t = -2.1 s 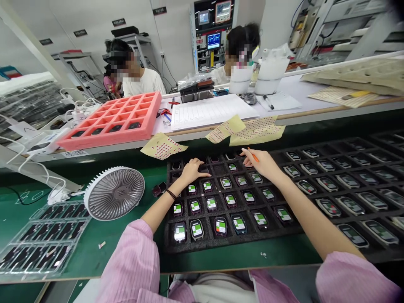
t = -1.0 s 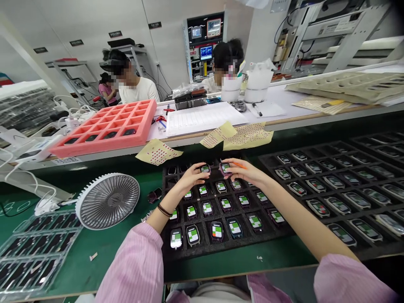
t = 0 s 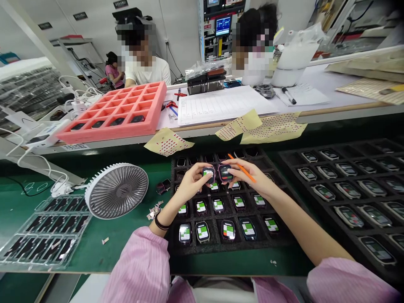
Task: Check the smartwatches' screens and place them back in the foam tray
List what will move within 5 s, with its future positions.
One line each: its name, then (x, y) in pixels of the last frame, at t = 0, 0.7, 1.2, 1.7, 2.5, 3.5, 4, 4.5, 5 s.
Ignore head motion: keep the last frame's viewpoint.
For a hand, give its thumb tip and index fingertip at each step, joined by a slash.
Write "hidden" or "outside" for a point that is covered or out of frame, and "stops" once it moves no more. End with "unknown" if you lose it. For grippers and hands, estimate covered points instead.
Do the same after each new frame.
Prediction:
orange stick tool: (242, 167) (254, 169) (247, 167) (243, 167) (244, 168) (245, 166) (245, 167) (243, 169) (245, 167)
purple smartwatch: (225, 173) (239, 176) (230, 171) (227, 169) (229, 171) (231, 172) (228, 170) (227, 173) (229, 174)
left hand: (214, 174)/(212, 168) (217, 192)/(217, 168) (215, 186)/(213, 163) (212, 175)/(212, 164) (215, 178)/(213, 169) (214, 178)/(215, 167) (211, 169)/(212, 171) (213, 172)/(212, 172) (214, 176)/(213, 169)
right hand: (228, 170)/(221, 164) (243, 189)/(231, 165) (231, 183)/(225, 161) (228, 173)/(223, 160) (228, 173)/(225, 163) (230, 168)/(227, 164) (230, 168)/(224, 163) (227, 170)/(224, 165) (231, 166)/(226, 165)

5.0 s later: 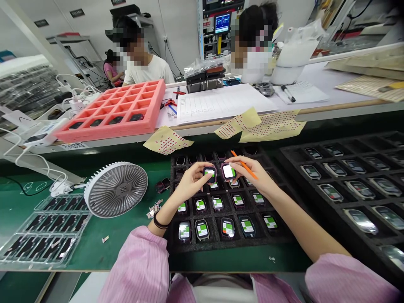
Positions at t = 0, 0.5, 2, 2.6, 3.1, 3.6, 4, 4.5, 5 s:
left hand: (214, 175)/(213, 167) (209, 169)/(212, 169) (217, 182)/(213, 170) (210, 170)/(212, 168) (211, 170)/(211, 166) (212, 173)/(211, 162) (210, 169)/(210, 165) (218, 186)/(214, 164) (217, 184)/(213, 164)
right hand: (230, 164)/(225, 163) (227, 175)/(223, 163) (228, 169)/(225, 162) (228, 166)/(230, 163) (227, 172)/(227, 162) (231, 162)/(228, 159) (231, 161)/(227, 160) (233, 162)/(227, 162) (234, 163)/(226, 163)

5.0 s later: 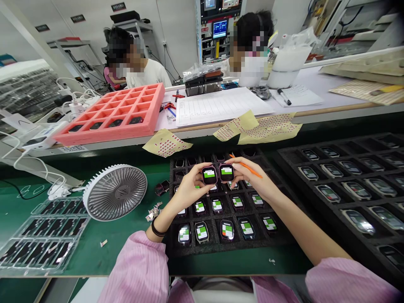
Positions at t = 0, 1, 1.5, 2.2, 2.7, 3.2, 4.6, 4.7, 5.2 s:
orange stick tool: (246, 166) (235, 178) (232, 179) (274, 184) (277, 189) (266, 194) (234, 185) (248, 178) (304, 181)
purple smartwatch: (209, 175) (213, 186) (215, 187) (213, 182) (214, 184) (214, 182) (207, 175) (213, 169) (211, 170)
purple smartwatch: (227, 173) (222, 184) (223, 185) (221, 181) (222, 181) (220, 179) (213, 173) (218, 168) (235, 158)
left hand: (216, 186)/(212, 166) (223, 192)/(224, 176) (221, 190)/(225, 176) (217, 189)/(219, 172) (217, 189)/(221, 172) (218, 189)/(219, 172) (217, 176)/(219, 176) (226, 175)/(224, 169) (240, 169)/(233, 160)
right hand: (232, 165)/(225, 165) (223, 190)/(216, 176) (218, 189)/(212, 174) (263, 172)/(238, 187) (261, 177)/(236, 190) (255, 183)/(229, 190) (221, 186)/(220, 173) (230, 180)/(230, 163) (283, 176)/(278, 165)

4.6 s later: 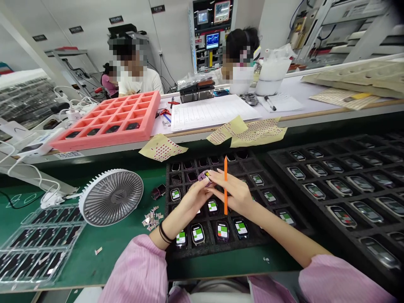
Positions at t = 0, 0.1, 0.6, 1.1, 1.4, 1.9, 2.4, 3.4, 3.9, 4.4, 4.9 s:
orange stick tool: (226, 185) (239, 179) (290, 180) (238, 182) (203, 186) (196, 186) (208, 175) (224, 172) stops
purple smartwatch: (203, 178) (208, 171) (207, 173) (206, 174) (206, 174) (206, 174) hidden hidden hidden hidden hidden
purple smartwatch: (208, 175) (212, 170) (229, 161) (221, 171) (221, 171) (221, 171) hidden hidden hidden hidden hidden
silver smartwatch: (175, 194) (175, 194) (175, 194) (175, 194) (175, 194) (175, 195) (175, 181) (195, 178) (197, 178) (197, 176) (195, 176)
purple smartwatch: hidden hidden hidden (193, 191) (193, 191) (191, 190) (197, 180) (211, 177) stops
left hand: (211, 178)/(213, 178) (220, 177)/(218, 171) (235, 171)/(228, 163) (187, 189)/(186, 186) (175, 201)/(176, 192) (176, 201)/(176, 192) (182, 189)/(176, 179) (201, 178)/(201, 172) (198, 175)/(202, 170) (203, 186)/(201, 168) (202, 179)/(199, 168)
right hand: (215, 187)/(212, 174) (223, 181)/(222, 165) (271, 176)/(267, 166) (227, 185)/(222, 178) (201, 194)/(194, 188) (189, 189)/(187, 187) (196, 178)/(193, 175) (212, 175)/(209, 171) (212, 180)/(211, 170) (213, 184)/(212, 167) (210, 180)/(210, 168)

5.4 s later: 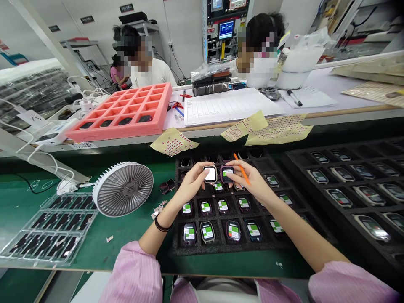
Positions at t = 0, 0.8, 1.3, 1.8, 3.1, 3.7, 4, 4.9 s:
left hand: (211, 170)/(214, 165) (211, 169)/(214, 169) (214, 174)/(214, 167) (212, 173)/(214, 166) (214, 175)/(211, 169) (216, 178)/(215, 169) (214, 173)/(213, 168) (215, 173)/(212, 168)

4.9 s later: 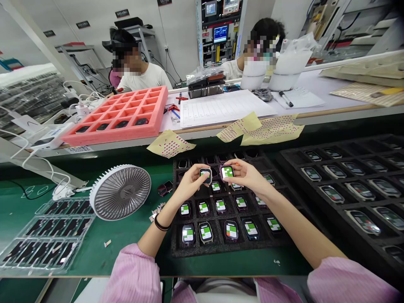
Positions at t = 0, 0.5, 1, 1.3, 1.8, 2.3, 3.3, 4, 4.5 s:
orange stick tool: hidden hidden hidden hidden hidden (235, 168) (232, 171) (231, 175) (229, 176)
silver smartwatch: (205, 176) (206, 177) (206, 177) (205, 176) (204, 175) (215, 180) (210, 175) (213, 183) (218, 187)
purple smartwatch: (227, 173) (229, 173) (230, 173) (229, 172) (226, 173) (226, 177) (224, 174) (220, 181) (224, 180)
left hand: (211, 173)/(209, 169) (210, 174)/(209, 170) (211, 174)/(210, 170) (211, 174)/(209, 169) (209, 173)/(208, 169) (220, 189)/(218, 172) (214, 182)/(211, 166) (220, 191)/(219, 173) (222, 192)/(225, 176)
right hand: (224, 179)/(225, 167) (227, 167)/(227, 167) (225, 171)/(227, 167) (228, 167)/(226, 166) (227, 170)/(224, 166) (223, 171)/(221, 170) (221, 173)/(221, 170) (220, 185)/(213, 174) (222, 189)/(213, 176)

